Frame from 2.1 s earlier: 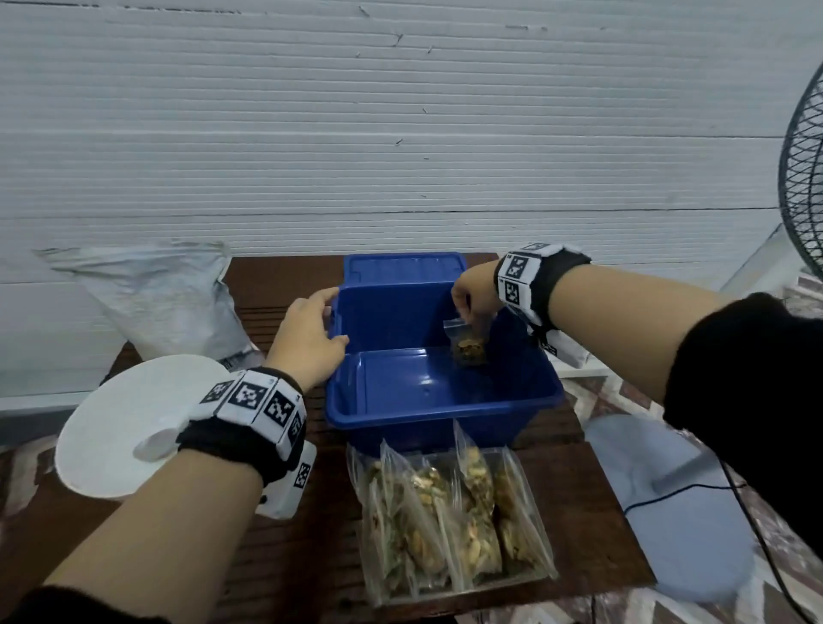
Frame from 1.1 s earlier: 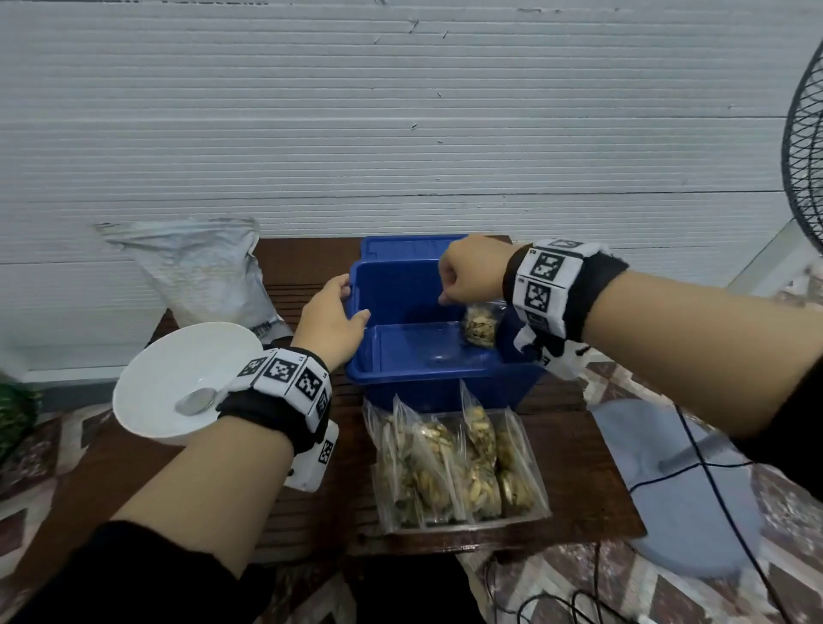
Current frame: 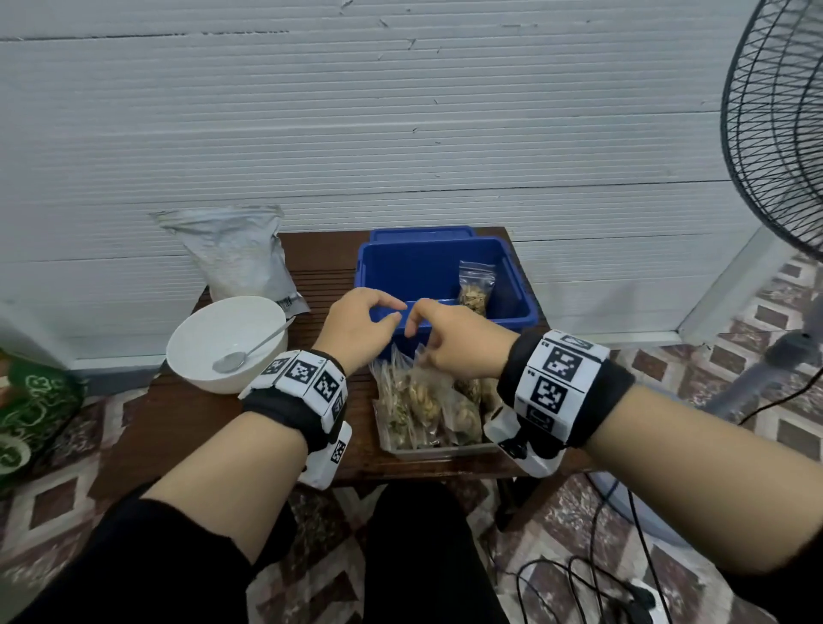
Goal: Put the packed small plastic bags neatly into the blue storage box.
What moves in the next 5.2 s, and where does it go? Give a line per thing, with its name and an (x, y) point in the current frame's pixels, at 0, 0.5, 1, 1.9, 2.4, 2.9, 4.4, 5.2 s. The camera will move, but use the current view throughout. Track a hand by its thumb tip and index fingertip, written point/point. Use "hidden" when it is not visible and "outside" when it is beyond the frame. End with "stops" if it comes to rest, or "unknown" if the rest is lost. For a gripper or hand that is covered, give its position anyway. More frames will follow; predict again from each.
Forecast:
small clear zip bag of nuts: (426, 383) (433, 350) (431, 321) (443, 293) (441, 281) (466, 284) (472, 306) (472, 306)
left hand: (395, 314)/(404, 310) (424, 333)/(430, 326) (420, 295)/(421, 294) (433, 262)/(436, 266) (430, 258)/(429, 260) (374, 268)/(373, 252) (367, 311)/(363, 281) (350, 252)/(375, 280)
right hand: (420, 356)/(408, 339) (425, 309)/(415, 289) (434, 297)/(444, 301) (450, 267)/(452, 270) (440, 254)/(443, 260) (463, 267)/(463, 263) (387, 361)/(365, 353) (402, 291)/(408, 290)

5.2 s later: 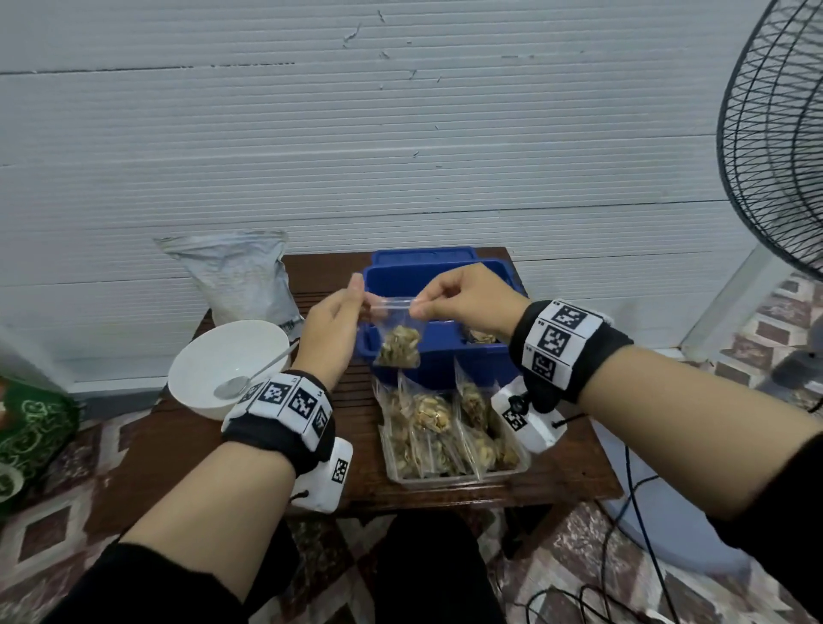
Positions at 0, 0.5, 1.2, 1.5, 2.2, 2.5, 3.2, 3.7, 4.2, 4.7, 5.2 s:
small clear zip bag of nuts: (400, 338) (414, 329) (422, 327) (431, 321) (482, 321) stops
small clear zip bag of nuts: (480, 450) (480, 450) (480, 450) (480, 450) (480, 450) (480, 450) (480, 450) (480, 450) (468, 442) (465, 425) (467, 406)
left hand: (356, 279)/(381, 306) (391, 296)/(398, 305) (400, 303)/(403, 302) (409, 298)/(412, 296) (367, 319)/(367, 299) (368, 321)/(368, 301) (372, 323)/(370, 300) (388, 349)/(384, 323) (442, 412)/(453, 396) (459, 402)/(458, 405) (451, 384)/(450, 394)
right hand: (409, 317)/(414, 316) (420, 307)/(431, 310) (426, 300)/(429, 301) (430, 297)/(434, 296) (497, 307)/(493, 304) (493, 310)/(496, 309) (483, 299)/(486, 303) (451, 344)/(456, 347) (452, 470)/(483, 453) (478, 418)/(477, 420) (494, 392)/(489, 401)

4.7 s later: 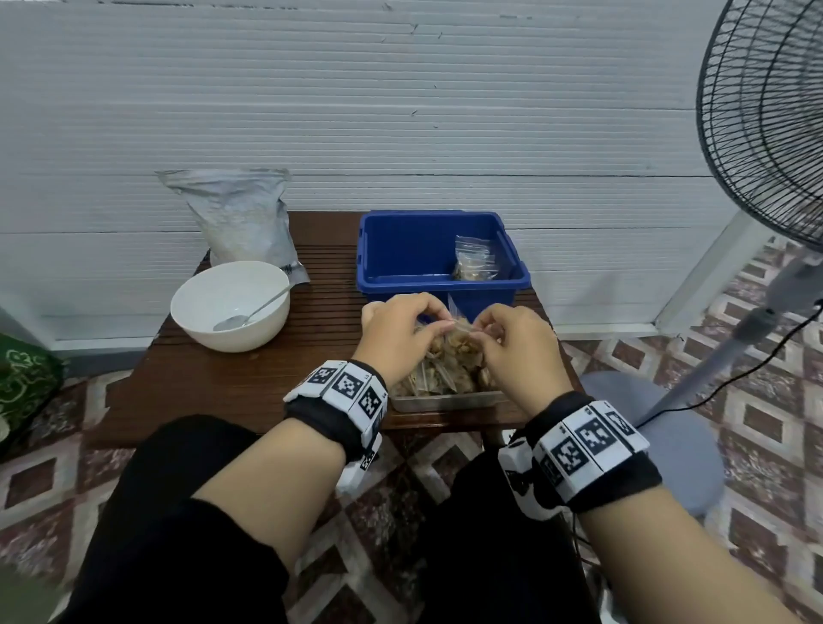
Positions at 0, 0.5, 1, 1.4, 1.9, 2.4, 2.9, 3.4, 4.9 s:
small clear zip bag of nuts: (457, 351) (459, 333) (449, 329) (437, 326) (435, 321) (437, 315) (436, 313) (440, 298) (472, 268)
left hand: (453, 320)/(452, 322) (447, 302)/(446, 308) (435, 298)/(437, 305) (425, 294)/(428, 300) (421, 291)/(424, 297) (427, 284)/(430, 292) (436, 283)/(436, 287) (444, 269)/(442, 274) (380, 247)/(360, 226)
right hand: (470, 336)/(470, 336) (486, 313)/(481, 319) (469, 307)/(467, 311) (459, 306)/(456, 307) (454, 299)/(452, 302) (441, 294)/(444, 291) (437, 287)/(441, 295) (448, 279)/(445, 281) (483, 270)/(485, 271)

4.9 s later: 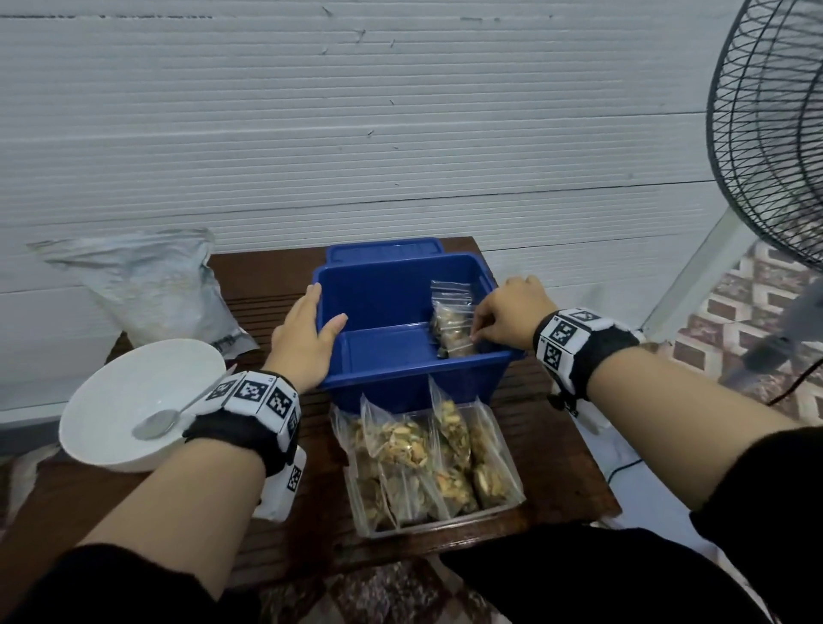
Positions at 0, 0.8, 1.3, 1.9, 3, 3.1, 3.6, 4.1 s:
small clear zip bag of nuts: (450, 426) (450, 426) (451, 434) (432, 395) (412, 394) (412, 395) (417, 397) (407, 397)
left hand: (341, 317)/(316, 287) (338, 315)/(318, 288) (327, 309)/(319, 302) (413, 374)/(419, 373) (406, 372)/(408, 382) (407, 373)/(410, 381) (411, 385)/(410, 385) (393, 380)/(401, 372)
right hand: (470, 332)/(473, 332) (449, 331)/(458, 327) (434, 400)/(463, 409) (444, 369)/(438, 370) (424, 375)/(424, 374) (427, 374)/(424, 369) (433, 381)/(429, 381) (427, 383)/(418, 378)

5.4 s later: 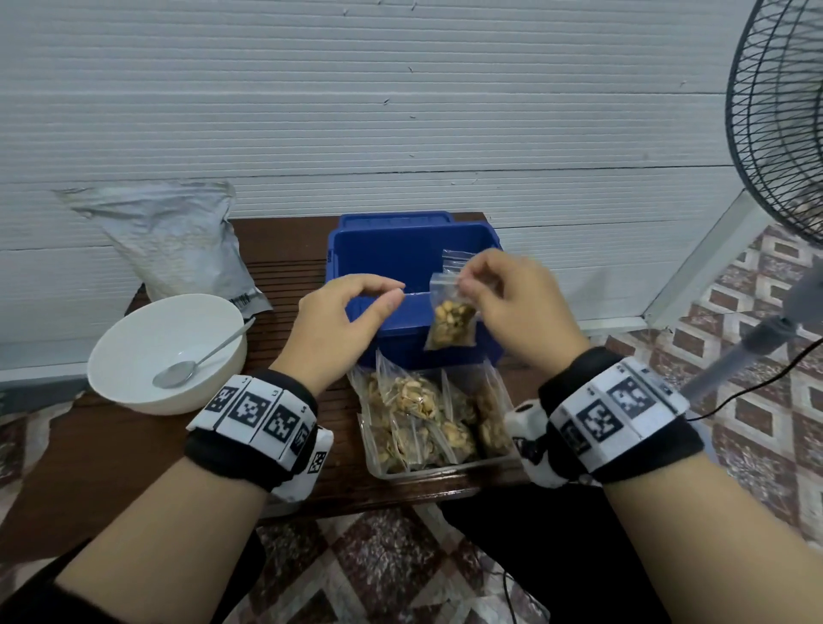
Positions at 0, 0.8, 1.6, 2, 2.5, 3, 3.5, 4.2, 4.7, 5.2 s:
small clear zip bag of nuts: (451, 316) (466, 297) stops
small clear zip bag of nuts: (413, 395) (413, 395) (413, 395) (411, 386) (420, 350) (423, 339) (418, 348) (429, 293) (414, 257) (413, 283)
left hand: (399, 295)/(405, 290) (367, 284)/(381, 286) (396, 324)/(373, 335) (393, 360)/(378, 338) (405, 335)/(395, 315) (397, 320)/(386, 302) (409, 323)/(386, 299) (343, 267)/(341, 259) (338, 240)/(329, 224) (332, 251)/(323, 231)
right hand: (458, 282)/(457, 291) (479, 311)/(485, 308) (410, 331)/(410, 327) (397, 346)/(389, 330) (420, 327)/(425, 331) (427, 312)/(430, 316) (413, 323)/(421, 326) (427, 255)/(438, 264) (406, 237)/(407, 236) (417, 267)/(411, 271)

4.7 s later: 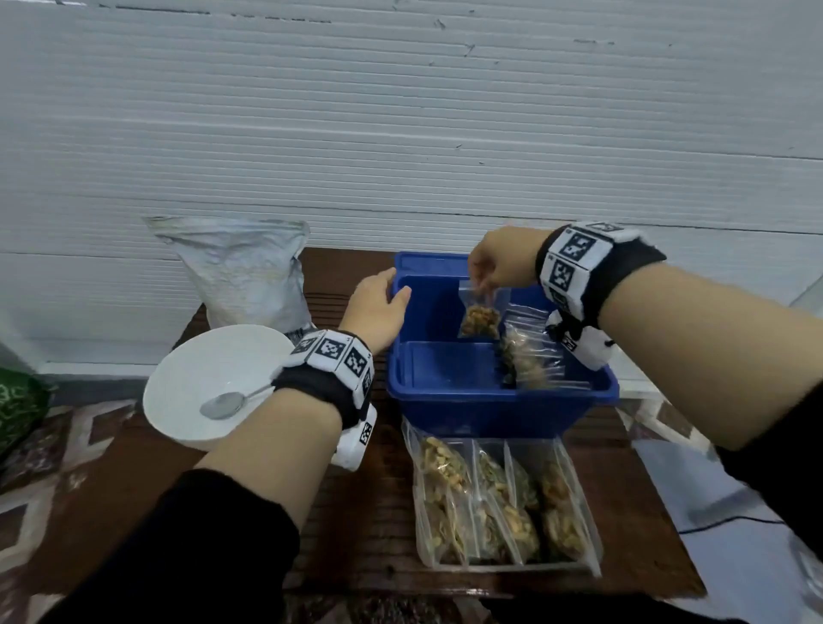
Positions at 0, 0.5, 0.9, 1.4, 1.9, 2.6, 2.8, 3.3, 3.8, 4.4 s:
small clear zip bag of nuts: (481, 314) (472, 336) stops
small clear zip bag of nuts: (444, 462) (444, 462) (444, 462) (444, 462) (444, 462) (442, 439) (452, 430) (455, 406) (459, 406) (464, 401)
left hand: (404, 288)/(394, 269) (394, 297)/(386, 275) (394, 296)/(387, 274) (394, 295)/(384, 274) (397, 329)/(382, 318) (399, 374)/(384, 380) (412, 374)/(403, 386) (440, 376)/(445, 382) (439, 386)/(440, 389) (443, 391)/(447, 398)
right hand: (475, 293)/(475, 290) (478, 321)/(471, 324) (474, 295)/(470, 295) (467, 297)/(470, 290) (428, 394)/(456, 391) (438, 429)/(452, 437) (461, 409)/(469, 422) (478, 387)/(477, 401) (484, 383)/(484, 394) (476, 389)/(478, 397)

